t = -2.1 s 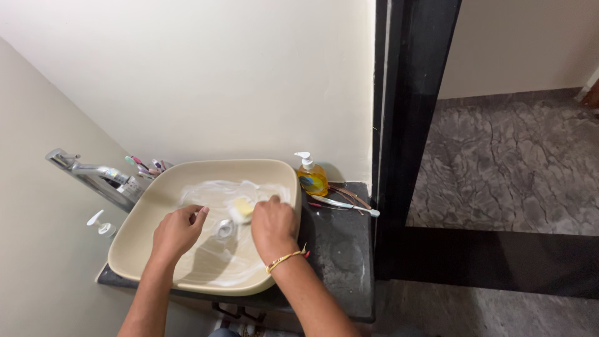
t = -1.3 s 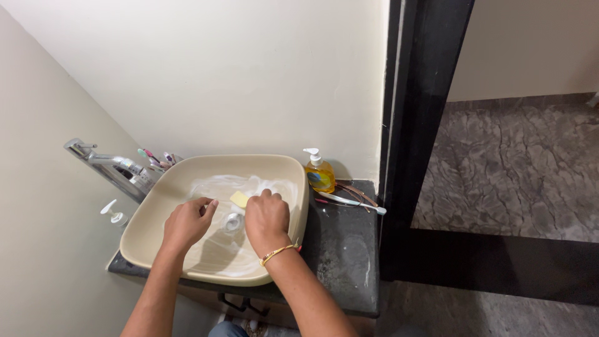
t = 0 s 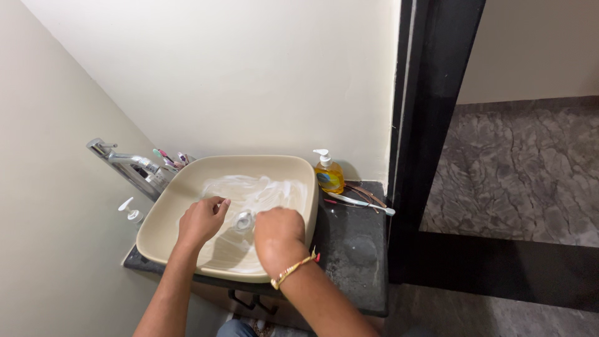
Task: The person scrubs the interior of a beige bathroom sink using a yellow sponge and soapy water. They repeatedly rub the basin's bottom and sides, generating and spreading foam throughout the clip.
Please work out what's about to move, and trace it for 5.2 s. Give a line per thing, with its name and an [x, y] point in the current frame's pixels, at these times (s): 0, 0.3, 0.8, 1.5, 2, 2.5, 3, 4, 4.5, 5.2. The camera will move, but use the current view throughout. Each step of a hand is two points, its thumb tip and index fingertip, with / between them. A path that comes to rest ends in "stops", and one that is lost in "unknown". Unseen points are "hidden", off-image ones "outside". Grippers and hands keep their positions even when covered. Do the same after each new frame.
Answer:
yellow long-handled scrub brush: [246, 195] [243, 197] [269, 230] [262, 193] [240, 233] [230, 243] [235, 224] [237, 222] [290, 194] [233, 194]
left hand: [227, 202]/[223, 204] [226, 203]/[223, 203] [243, 222]/[247, 208] [240, 219]/[249, 209] [231, 236]/[235, 230] [216, 245]/[221, 243] [227, 233]/[230, 227] [230, 230]/[231, 225] [247, 219]/[247, 219] [221, 206]/[223, 199]
right hand: [272, 224]/[272, 228] [261, 201]/[261, 202] [243, 226]/[245, 223] [246, 209]/[247, 214] [254, 194]/[252, 194] stops

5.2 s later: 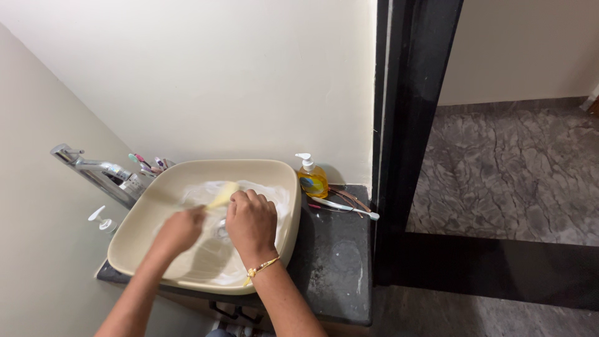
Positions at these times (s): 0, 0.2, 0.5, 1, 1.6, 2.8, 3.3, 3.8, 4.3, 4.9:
yellow long-handled scrub brush: [215, 201] [224, 204] [182, 200] [181, 197] [192, 196] [224, 196] [225, 199] [272, 198] [215, 219] [242, 217]
left hand: [203, 215]/[206, 207] [210, 213]/[214, 206] [173, 213]/[175, 208] [168, 211]/[170, 203] [178, 213]/[178, 205] [206, 213]/[207, 205] [210, 214]/[211, 207] [231, 227]/[234, 228] [207, 227]/[210, 204] [220, 247]/[216, 215]
right hand: [236, 202]/[234, 202] [236, 203]/[235, 204] [236, 202]/[235, 203] [235, 203]/[235, 205] [235, 205]/[236, 207] [237, 203]/[237, 204] [243, 199]/[242, 197] [245, 197]/[246, 191] [218, 229]/[220, 211] [220, 250]/[220, 233]

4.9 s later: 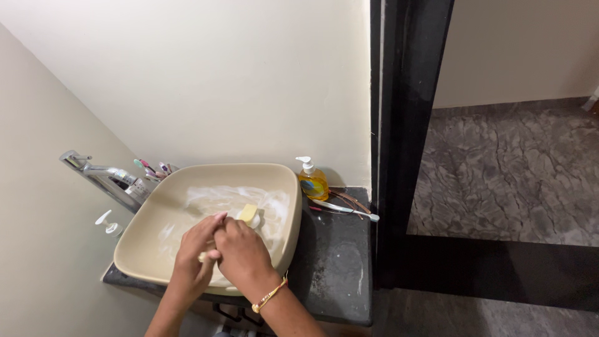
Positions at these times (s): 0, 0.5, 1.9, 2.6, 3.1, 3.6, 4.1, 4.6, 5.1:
yellow long-handled scrub brush: [243, 218] [245, 240] [267, 226] [250, 237] [166, 265] [161, 243] [138, 242] [162, 239] [172, 234]
left hand: [222, 247]/[218, 217] [212, 264]/[218, 238] [213, 257]/[215, 226] [192, 256]/[195, 229] [179, 252]/[188, 234] [171, 235]/[179, 224] [143, 235]/[149, 220] [167, 238]/[165, 213] [170, 245]/[167, 221]
right hand: [222, 251]/[222, 234] [213, 269]/[223, 266] [221, 253]/[228, 246] [184, 258]/[207, 247] [188, 266]/[195, 264] [172, 243]/[175, 243] [155, 249]/[159, 246] [174, 238]/[177, 232] [176, 238]/[183, 234]

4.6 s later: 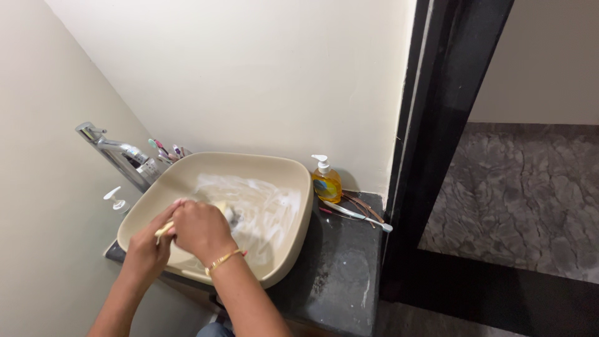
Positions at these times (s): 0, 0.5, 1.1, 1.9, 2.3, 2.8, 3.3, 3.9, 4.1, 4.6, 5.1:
yellow long-handled scrub brush: [170, 226] [182, 222] [185, 206] [174, 224] [179, 237] [175, 224] [175, 226] [183, 225] [185, 216] [194, 198] [207, 197]
left hand: [176, 226]/[177, 200] [178, 233]/[178, 209] [172, 227]/[174, 207] [146, 252]/[159, 229] [155, 270]/[164, 248] [155, 249]/[163, 228] [152, 250]/[162, 228] [162, 250]/[171, 231] [168, 240]/[178, 219] [184, 218]/[189, 198] [213, 215]/[212, 196]
right hand: [182, 226]/[186, 220] [185, 227]/[192, 223] [206, 206]/[206, 203] [204, 207]/[206, 204] [207, 207]/[206, 204] [208, 208]/[206, 205] [208, 212]/[207, 208] [210, 211]/[209, 207] [211, 212]/[211, 208] [211, 202]/[212, 194] [218, 195]/[221, 200]

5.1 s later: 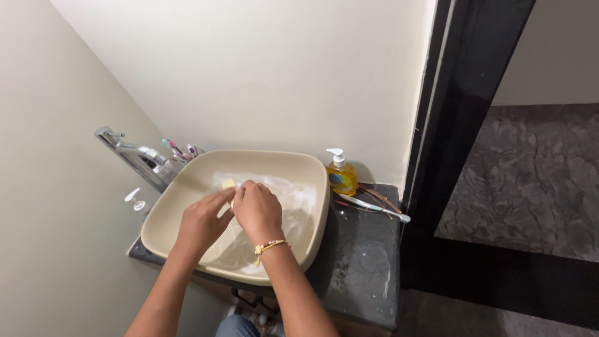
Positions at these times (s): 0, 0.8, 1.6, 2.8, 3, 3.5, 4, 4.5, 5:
yellow long-handled scrub brush: [229, 190] [252, 193] [278, 195] [248, 193] [229, 213] [231, 223] [293, 200] [258, 215] [287, 212]
left hand: [235, 208]/[235, 189] [198, 185]/[201, 179] [207, 189]/[210, 184] [207, 191]/[211, 187] [207, 191]/[211, 187] [205, 190]/[208, 187] [206, 188]/[210, 184] stops
right hand: [240, 188]/[242, 193] [261, 206]/[262, 195] [278, 202]/[286, 207] [253, 204]/[254, 207] [237, 221]/[243, 222] [246, 221]/[252, 232] [287, 224]/[294, 209] [264, 233]/[268, 241] [289, 228]/[289, 238]

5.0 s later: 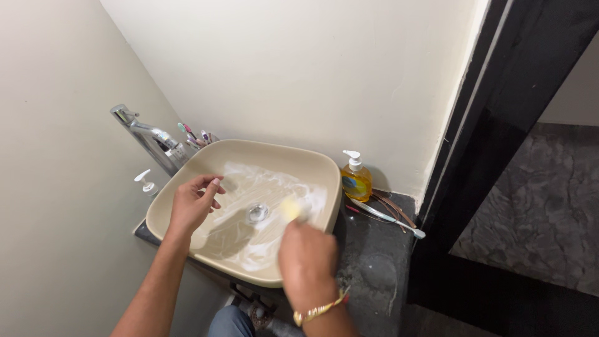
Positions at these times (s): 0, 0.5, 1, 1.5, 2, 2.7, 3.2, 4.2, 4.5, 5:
yellow long-handled scrub brush: [294, 214] [263, 205] [248, 187] [241, 197] [248, 182] [280, 177] [292, 179] [295, 191] [224, 182] [233, 189]
left hand: [217, 181]/[221, 178] [217, 182]/[222, 179] [235, 192]/[248, 193] [234, 205]/[234, 197] [228, 193]/[227, 189] [246, 205]/[252, 196] [256, 211]/[252, 212] [247, 221]/[250, 213] [210, 196]/[210, 191] [212, 203]/[218, 193]
right hand: [294, 232]/[294, 242] [275, 217]/[275, 224] [232, 209]/[236, 215] [251, 187]/[255, 190] [256, 185]/[258, 187] [259, 182]/[261, 184] [266, 178]/[266, 178] stops

